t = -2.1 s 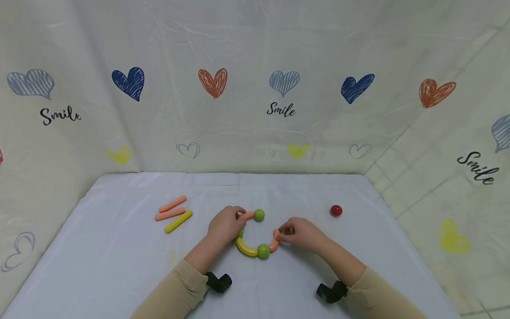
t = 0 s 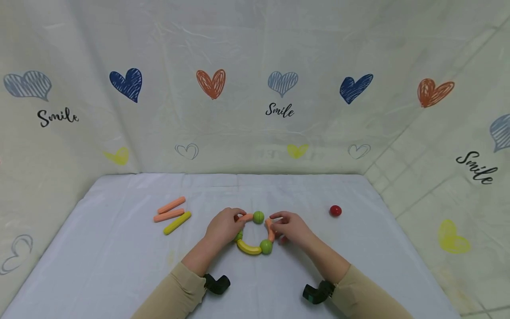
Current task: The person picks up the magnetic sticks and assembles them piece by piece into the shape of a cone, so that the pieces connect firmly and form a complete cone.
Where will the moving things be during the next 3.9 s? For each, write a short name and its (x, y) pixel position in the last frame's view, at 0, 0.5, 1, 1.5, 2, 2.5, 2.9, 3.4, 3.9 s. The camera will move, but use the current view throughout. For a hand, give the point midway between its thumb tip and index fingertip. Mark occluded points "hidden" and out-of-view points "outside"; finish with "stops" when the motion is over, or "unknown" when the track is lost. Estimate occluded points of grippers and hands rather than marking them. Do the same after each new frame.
left hand: (251, 220) (252, 221) (254, 219) (252, 220) (249, 220) (248, 220) (233, 218) (191, 212) (187, 219)

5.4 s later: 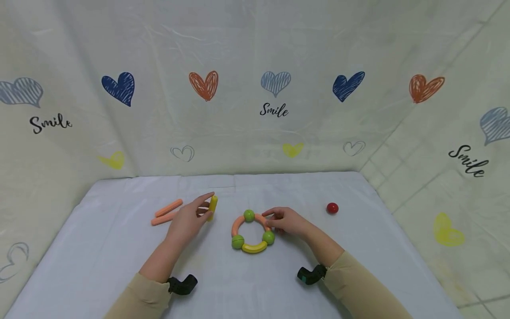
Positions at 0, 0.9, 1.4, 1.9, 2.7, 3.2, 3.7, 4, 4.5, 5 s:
straight yellow magnetic stick: (212, 208) (250, 201) stops
straight pink magnetic stick: (165, 219) (165, 219) (165, 219) (165, 219) (165, 219) (175, 215) (175, 215) (176, 215) (186, 213) (201, 213)
left hand: (220, 205) (258, 199) (256, 197) (237, 198) (177, 209) (185, 211) (186, 212) (186, 213) (195, 214) (211, 215)

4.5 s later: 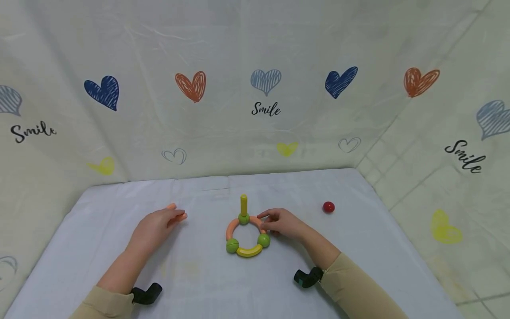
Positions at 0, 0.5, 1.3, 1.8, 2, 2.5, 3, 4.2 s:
straight pink magnetic stick: (178, 218) (193, 218) (220, 225) (229, 233) (230, 232) (230, 232) (231, 233) (231, 225)
left hand: (188, 218) (204, 220) (228, 221) (239, 227) (240, 229) (236, 230) (234, 247) (235, 243)

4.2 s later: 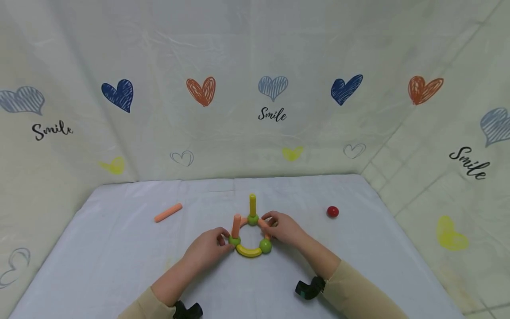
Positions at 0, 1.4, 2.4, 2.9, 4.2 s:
left hand: (239, 244) (238, 231) (223, 225) (190, 213) (184, 208)
right hand: (267, 226) (266, 236) stops

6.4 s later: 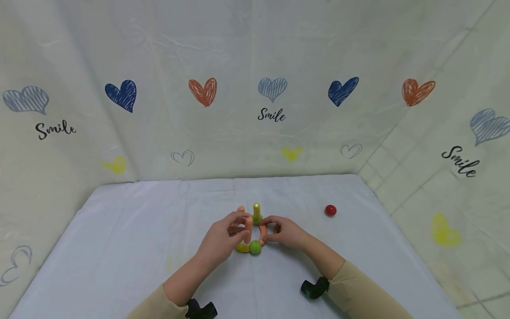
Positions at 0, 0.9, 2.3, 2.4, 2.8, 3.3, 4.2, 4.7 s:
left hand: (256, 226) (265, 226) (244, 243) stops
right hand: (267, 233) (267, 233) (267, 233) (267, 233) (268, 231) (277, 224) (334, 207) (333, 211)

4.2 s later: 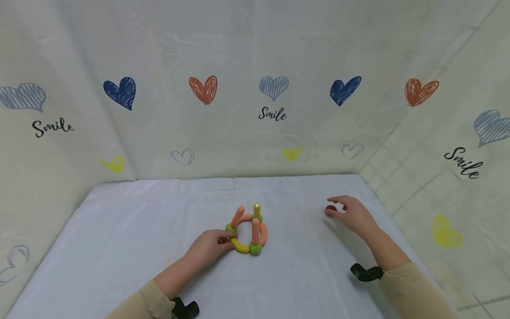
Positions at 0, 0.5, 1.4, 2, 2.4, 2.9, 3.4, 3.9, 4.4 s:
red magnetic ball: (331, 210) (331, 210) (313, 201) (271, 196) (259, 200) (257, 202) (257, 202) (255, 202) (251, 203)
left hand: (243, 242) (244, 242) (243, 243) (243, 242) (243, 242) (243, 242) (239, 232) (244, 212) (250, 215)
right hand: (335, 207) (334, 211) (318, 202) (276, 197) (265, 201) (262, 203) (262, 203) (260, 203) (256, 204)

